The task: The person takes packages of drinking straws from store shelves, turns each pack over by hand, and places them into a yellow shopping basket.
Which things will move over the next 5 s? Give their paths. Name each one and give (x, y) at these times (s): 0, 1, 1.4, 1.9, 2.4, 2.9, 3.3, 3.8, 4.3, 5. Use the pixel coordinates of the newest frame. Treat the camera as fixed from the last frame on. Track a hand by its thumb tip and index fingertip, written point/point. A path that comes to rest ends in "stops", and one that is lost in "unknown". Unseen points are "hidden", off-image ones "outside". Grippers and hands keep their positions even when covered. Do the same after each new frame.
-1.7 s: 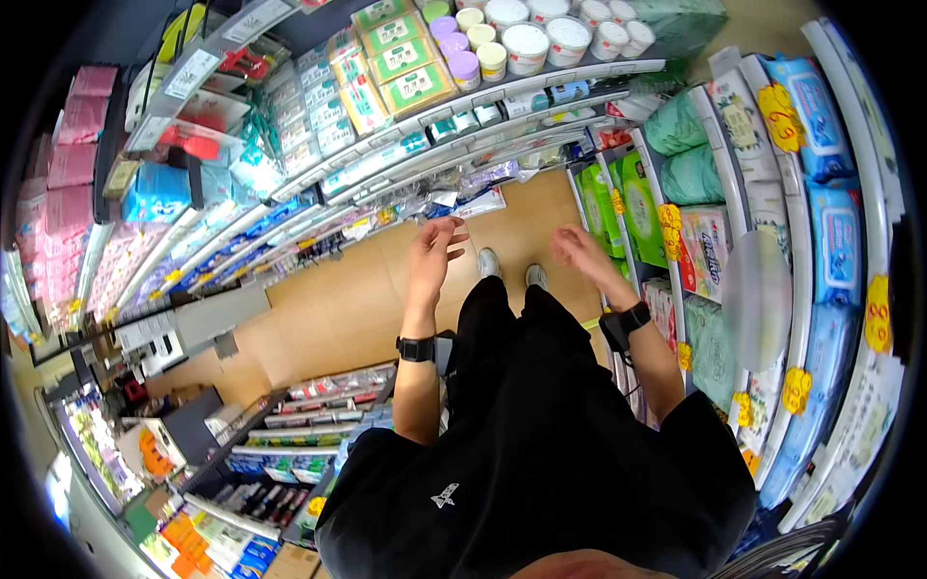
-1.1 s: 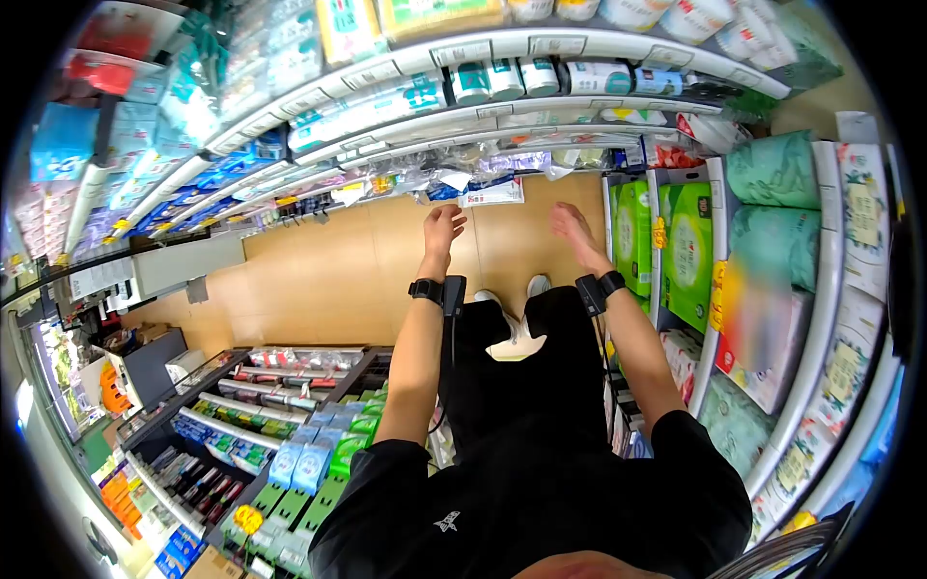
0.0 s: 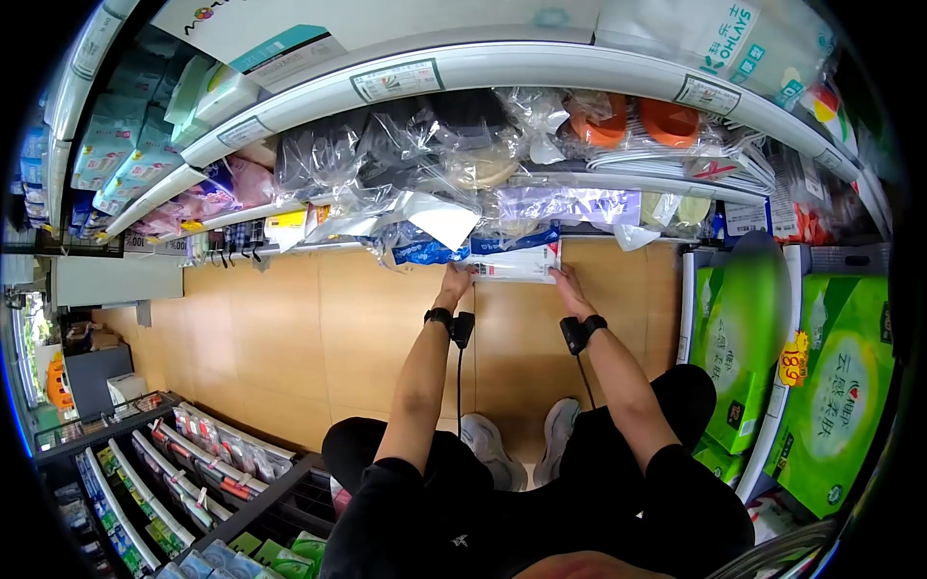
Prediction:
left hand: (476, 266)/(455, 260) outside unknown

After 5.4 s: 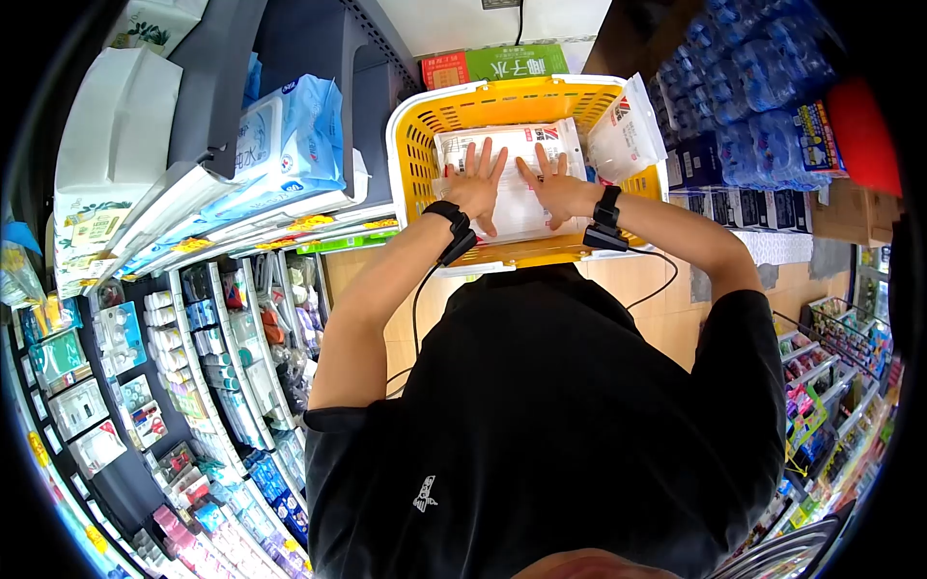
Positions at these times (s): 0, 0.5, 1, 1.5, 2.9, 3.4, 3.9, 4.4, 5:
left hand: (488, 239)/(504, 152) (487, 238)/(503, 153) (483, 239)/(487, 151) (503, 229)/(477, 147) (273, 554)/(252, 526) (217, 522)/(206, 500) unknown
right hand: (556, 233)/(518, 164) (555, 230)/(523, 169) (548, 207)/(521, 158) (532, 198)/(526, 155) (261, 516)/(237, 506) (192, 468)/(175, 455) (149, 448)/(138, 437) (122, 450)/(112, 445) (103, 445)/(94, 429)

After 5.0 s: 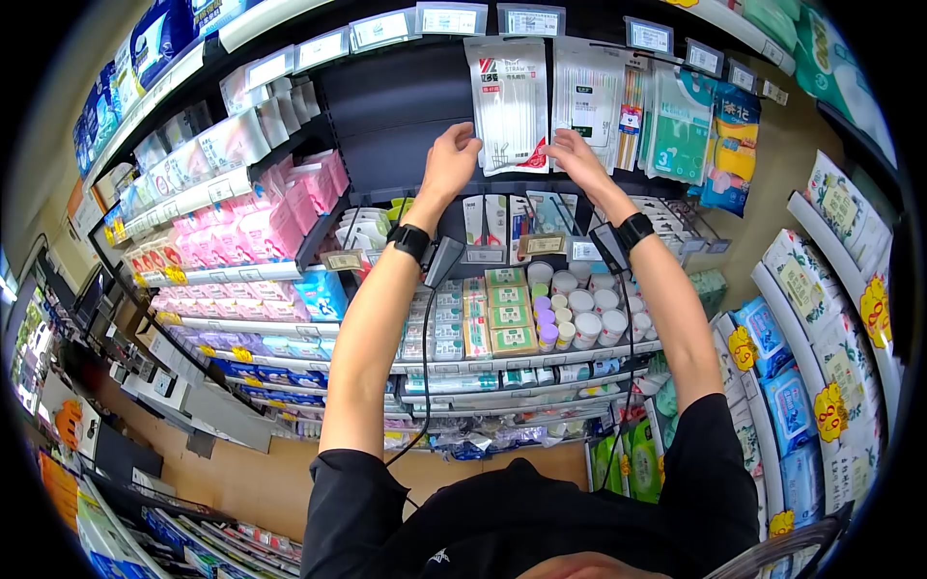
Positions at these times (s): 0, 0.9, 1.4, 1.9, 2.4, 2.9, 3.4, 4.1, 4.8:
white pack of bent straws with red logo: (510, 107) (520, 114) (532, 120) (553, 139) (567, 193) (564, 323) (583, 422) (581, 445) (593, 450)
left hand: (477, 141)/(470, 127) (492, 134)/(483, 125) (503, 135)/(488, 121) (513, 161)/(496, 138) (521, 245)/(506, 204) (530, 380)/(519, 350) (561, 480)/(548, 443) (580, 509)/(564, 466) (562, 489)/(540, 454)
right hand: (544, 146)/(557, 132) (549, 152)/(548, 147) (576, 151)/(570, 144) (607, 179)/(599, 169) (614, 271)/(618, 234) (606, 404)/(611, 369) (619, 493)/(627, 458) (593, 514)/(613, 474) (615, 505)/(616, 476)

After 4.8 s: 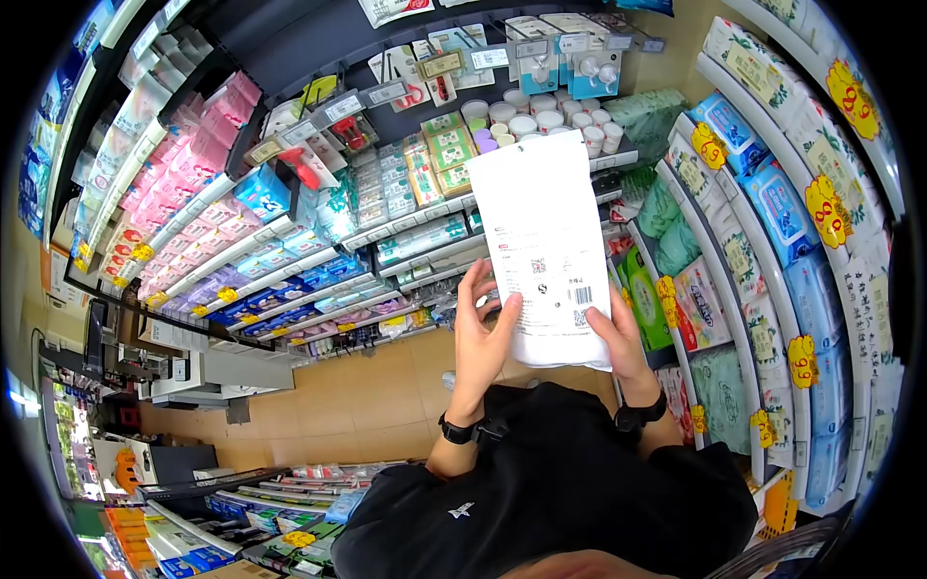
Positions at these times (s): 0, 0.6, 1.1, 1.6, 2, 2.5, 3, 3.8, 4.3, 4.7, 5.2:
white pack of bent straws with red logo: (545, 249) (544, 263) (546, 264) (550, 264) (547, 272) (551, 279) (550, 306) (551, 316) (576, 337) (636, 387) (678, 490)
left hand: (518, 297)/(486, 263) (514, 306)/(510, 287) (518, 309)/(516, 294) (513, 306)/(513, 295) (513, 311)/(513, 299) (516, 320)/(513, 302) (548, 337)/(524, 295) (524, 327)/(513, 314) (550, 353)/(545, 351) (610, 403)/(602, 403) (655, 505)/(648, 501)
right hand: (587, 310)/(581, 277) (588, 315)/(592, 278) (590, 316)/(601, 274) (589, 319)/(606, 269) (589, 324)/(599, 281) (588, 327)/(597, 285) (576, 335)/(567, 300) (607, 321)/(593, 312) (620, 350)/(615, 341) (670, 408)/(668, 393) (690, 512)/(693, 502)

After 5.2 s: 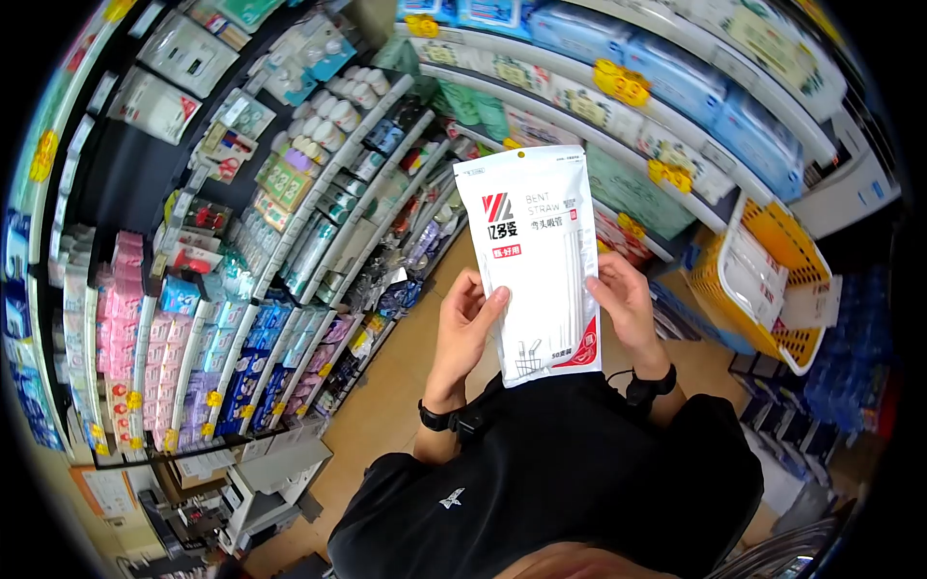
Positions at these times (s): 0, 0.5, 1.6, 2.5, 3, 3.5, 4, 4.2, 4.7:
white pack of bent straws with red logo: (533, 263) (659, 313) (854, 330) (825, 301) (826, 304) (827, 308) (826, 317) stops
left hand: (506, 289)/(499, 291) (629, 341)/(624, 323) (845, 312)/(849, 292) (835, 292)/(820, 285) (831, 301)/(814, 282) (832, 300)/(814, 285) (828, 307)/(810, 297) (820, 318)/(804, 311) (820, 319)/(803, 304)
right hand: (589, 280)/(583, 268) (685, 363)/(690, 348) (843, 357)/(838, 354) (817, 317)/(812, 320) (825, 328)/(821, 336) (825, 336)/(827, 338) (831, 341)/(833, 341) stops

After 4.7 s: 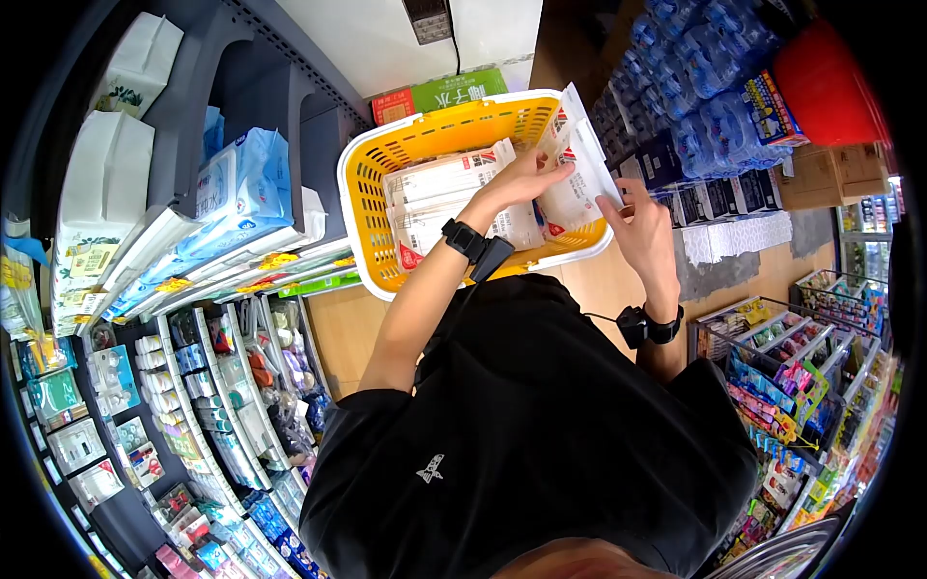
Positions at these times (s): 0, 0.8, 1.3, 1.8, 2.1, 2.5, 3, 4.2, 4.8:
white pack of bent straws with red logo: (575, 166) (555, 176) (555, 176) (555, 176) (555, 176) hidden hidden hidden hidden
left hand: (573, 168)/(547, 162) (452, 193)/(461, 161) (260, 403)/(266, 352) (267, 537)/(258, 516) (273, 545)/(264, 531) (252, 545)/(245, 521) (211, 526)/(203, 502) (108, 514)/(109, 500) (105, 498)/(112, 497)
right hand: (604, 200)/(621, 185) (600, 216)/(570, 150) (362, 370)/(328, 289) (277, 504)/(247, 475) (267, 522)/(239, 502) (234, 500)/(216, 481) (180, 469)/(172, 459) (97, 483)/(95, 479) (103, 476)/(90, 458)

